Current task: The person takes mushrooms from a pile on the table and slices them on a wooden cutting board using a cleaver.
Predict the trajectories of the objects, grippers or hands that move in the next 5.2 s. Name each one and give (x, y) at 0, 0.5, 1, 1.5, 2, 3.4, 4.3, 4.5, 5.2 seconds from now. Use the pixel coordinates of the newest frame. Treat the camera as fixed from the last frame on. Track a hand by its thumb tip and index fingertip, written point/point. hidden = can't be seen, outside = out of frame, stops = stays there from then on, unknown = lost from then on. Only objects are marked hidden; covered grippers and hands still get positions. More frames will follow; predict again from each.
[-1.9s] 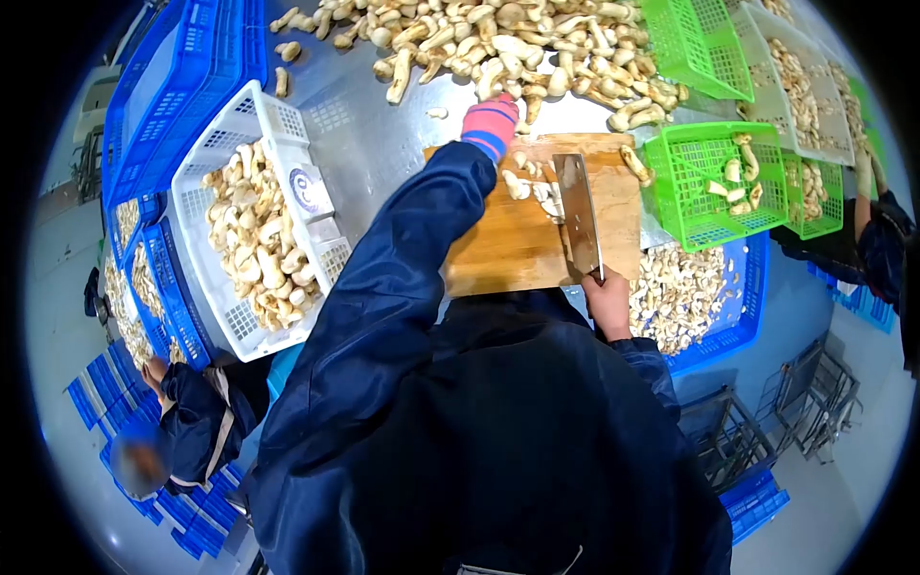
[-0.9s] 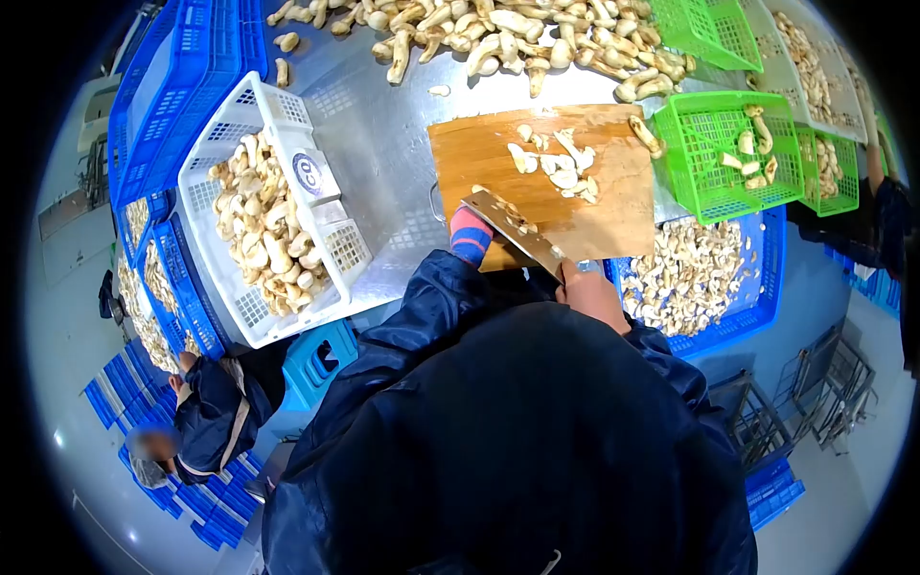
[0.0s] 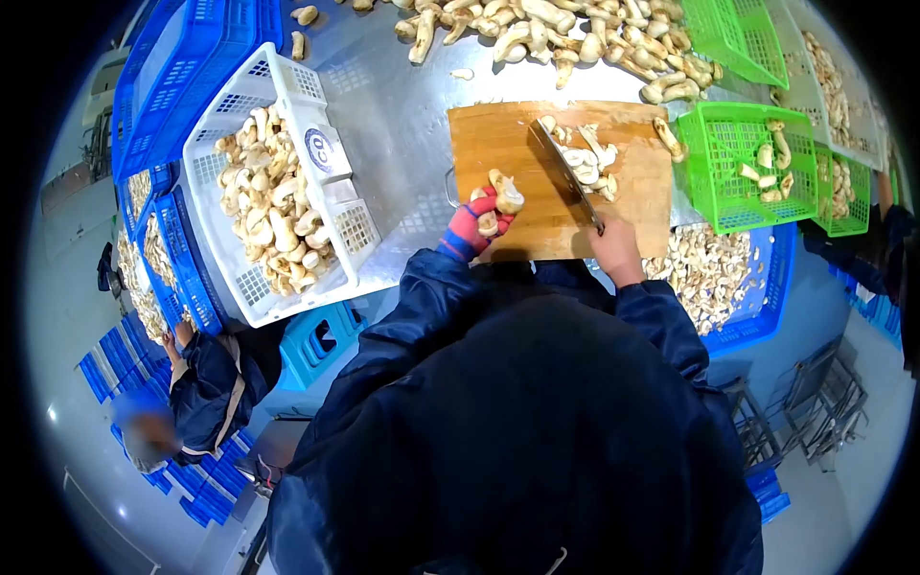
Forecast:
steel cleaver: (566, 172) (561, 175) (560, 172) (568, 170) (568, 170) (510, 206) (525, 231) (536, 237) (551, 177)
small tan mushroom: (502, 196) (474, 116) (254, 179) hidden hidden hidden hidden hidden hidden
round-capped pale mushroom: (510, 40) (510, 40) (510, 40) (500, 100) (490, 164) hidden (503, 200) (499, 204) hidden
left hand: (492, 200)/(502, 188) (465, 128)/(445, 113) (283, 172)/(242, 165) (544, 51)/(526, 12) (472, 159)/(474, 151) (510, 203)/(504, 197) (511, 213)/(507, 207) (512, 213)/(507, 209) (247, 259)/(280, 191)
right hand: (593, 229)/(592, 216) (589, 231)/(589, 215) (590, 232)/(590, 216) (590, 232)/(591, 217) (592, 230)/(592, 221) (561, 253)/(568, 246) (577, 285)/(579, 274) (584, 294)/(584, 283) (584, 231)/(585, 216)

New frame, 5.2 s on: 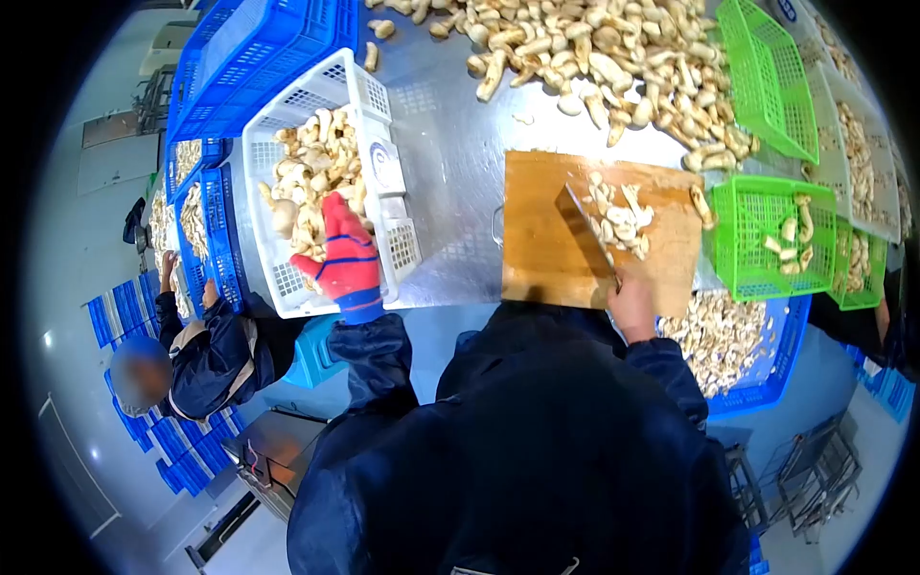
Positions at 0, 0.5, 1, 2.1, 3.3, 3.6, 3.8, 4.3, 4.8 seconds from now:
steel cleaver: (591, 230) (593, 227) (596, 228) (594, 268) (549, 253) (548, 280) (550, 280) (557, 235) (673, 229)
long-stemmed mushroom: (492, 76) (497, 71) (515, 238) (558, 239) (538, 243) (537, 245) (537, 247) (537, 252) (343, 227)
left hand: (301, 252)/(344, 196) (500, 96)/(485, 87) (522, 209)/(538, 204) (546, 262)/(547, 245) (540, 258)/(529, 242) (540, 259)/(534, 250) (534, 247)/(540, 245) (543, 251)/(526, 243) (366, 238)/(336, 227)
right hand: (614, 284)/(616, 271) (614, 285)/(616, 272) (613, 284)/(615, 272) (617, 320)/(619, 312) (580, 308)/(584, 303) (583, 337)/(592, 329) (587, 338)/(592, 331) (582, 291)/(587, 291) (664, 288)/(665, 286)

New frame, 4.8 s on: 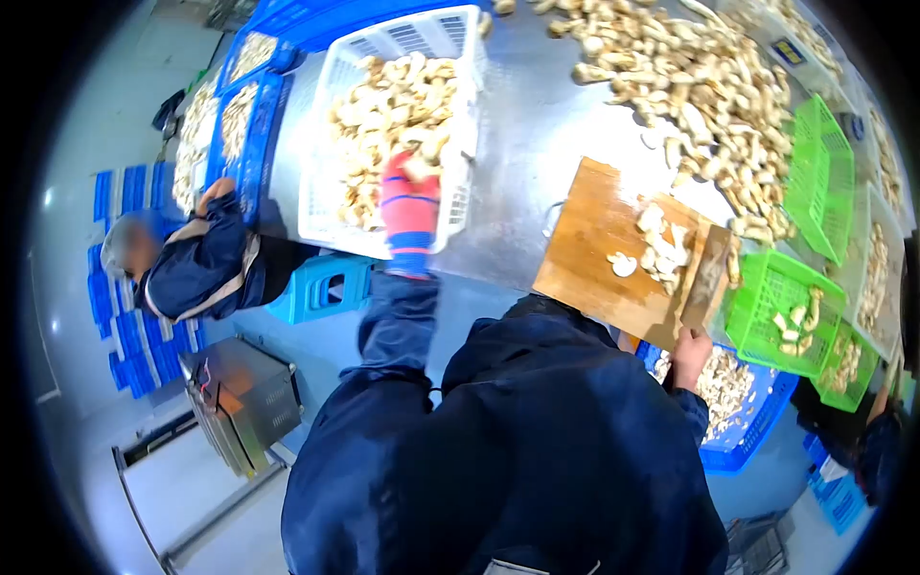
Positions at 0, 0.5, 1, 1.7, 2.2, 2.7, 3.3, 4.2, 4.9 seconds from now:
steel cleaver: (706, 277) (701, 289) (693, 306) (653, 287) (616, 272) (641, 275) (638, 246) (623, 293) (625, 296)
slender curved mushroom: (735, 263) (735, 263) hidden hidden (619, 184) (605, 250) (598, 254) hidden (607, 254)
white mushroom cap slice: (650, 217) (653, 221) (788, 305) hidden hidden hidden hidden hidden hidden
left hand: (441, 179)/(416, 157) (650, 222)/(654, 199) (786, 316)/(787, 292) (732, 310)/(749, 278) (612, 194)/(627, 167) (600, 269)/(601, 243) (589, 275)/(595, 237) (606, 267)/(610, 259) (609, 278)/(605, 267)
right hand: (683, 327)/(683, 326) (684, 336)/(688, 329) (683, 337)/(685, 333) (680, 346)/(683, 344) (633, 330)/(630, 330) (648, 333)/(649, 329) (637, 302)/(639, 307) (631, 357)/(640, 352) (638, 359)/(644, 354)

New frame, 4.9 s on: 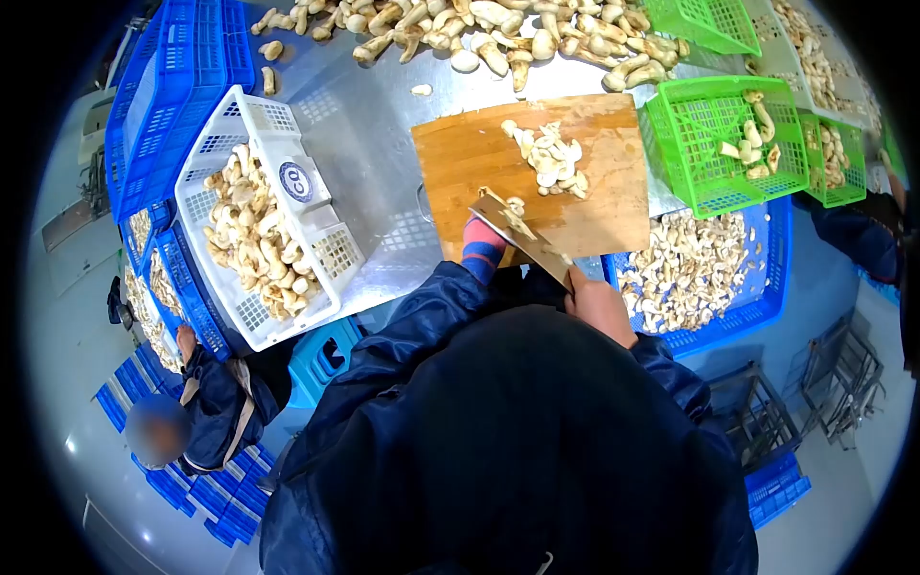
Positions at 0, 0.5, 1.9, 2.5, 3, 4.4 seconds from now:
steel cleaver: (520, 239) (525, 179) (540, 180) (518, 196) (505, 196) (532, 186)
brown-stemmed mushroom: (374, 49) (374, 49) (398, 75) (491, 193) (490, 197) (480, 186)
left hand: (511, 221)/(504, 211) (500, 227)/(499, 206) (408, 85)/(393, 81) (490, 212)/(478, 187) (493, 215)/(482, 205) (481, 200)/(459, 184)
right hand: (571, 293)/(576, 283) (562, 236)/(562, 230) (570, 239)/(572, 224) (554, 246)/(558, 241) (540, 247)/(547, 247) (561, 237)/(561, 229)

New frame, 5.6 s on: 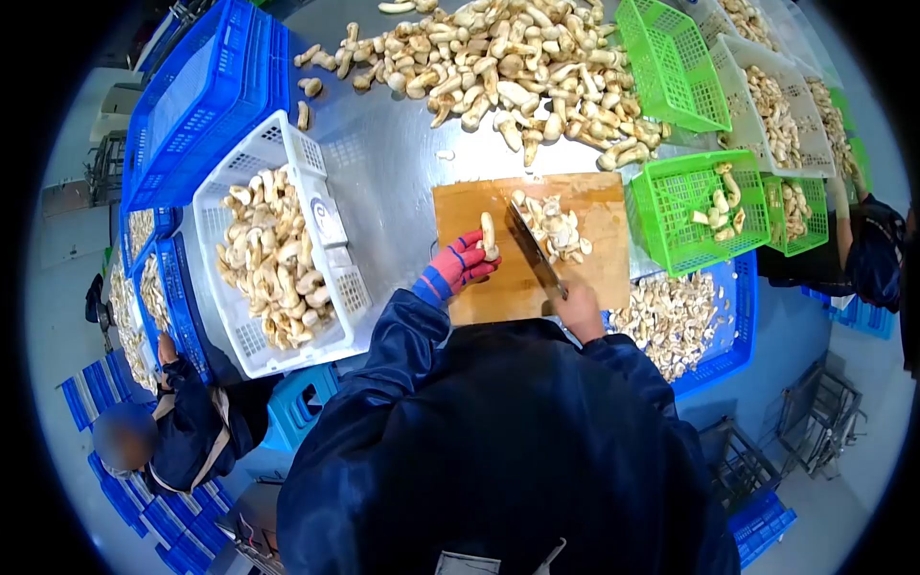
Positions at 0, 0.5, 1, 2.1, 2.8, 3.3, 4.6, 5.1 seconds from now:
steel cleaver: (535, 246) (500, 257) (513, 281) (545, 252) (541, 250) (499, 260) (532, 242) (530, 244)
slim cream mushroom: (489, 236) (491, 256) (485, 249) hidden hidden hidden hidden hidden
short cream mushroom: hidden hidden hidden (507, 137) (474, 212) (482, 260) (464, 266) hidden
left hand: (482, 248)/(486, 234) (491, 270)/(481, 261) (496, 258)/(490, 259) (522, 152)/(516, 147) (474, 214)/(469, 189) (496, 270)/(479, 265) (454, 276)/(463, 266) (309, 227)/(284, 213)
right hand: (558, 296)/(557, 287) (533, 304)/(534, 294) (546, 324)/(547, 314) (563, 301)/(561, 292) (558, 303)/(559, 295) (531, 306)/(532, 297) (556, 288)/(556, 284) (555, 292)/(553, 283)

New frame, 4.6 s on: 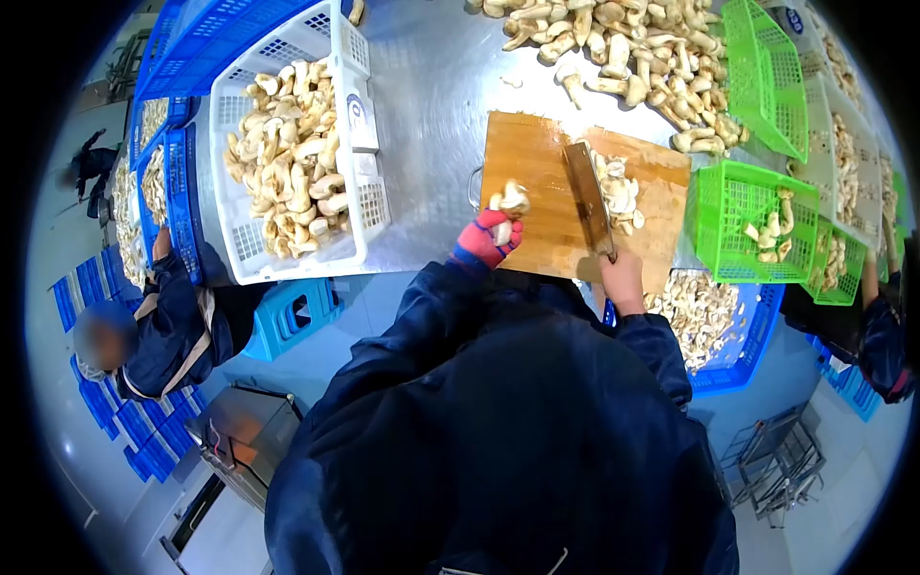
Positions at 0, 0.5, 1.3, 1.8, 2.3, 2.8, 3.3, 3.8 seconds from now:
steel cleaver: (588, 198) (586, 200) (579, 194) (550, 210) (553, 217) (588, 191) stops
thick white mushroom: hidden hidden (542, 185) (535, 189) (529, 185) (536, 187) (503, 186) (506, 191)
left hand: (496, 212)/(507, 204) (341, 122)/(315, 101) (554, 182)/(541, 173) (537, 196)/(521, 178) (533, 196)/(517, 183) (538, 188)/(517, 171) (490, 193)/(514, 160) (487, 194)/(516, 159)
right hand: (601, 255)/(601, 250) (600, 259)/(599, 249) (592, 257)/(593, 256) (580, 270)/(589, 259) (583, 278)/(588, 277) (600, 250)/(601, 246) stops

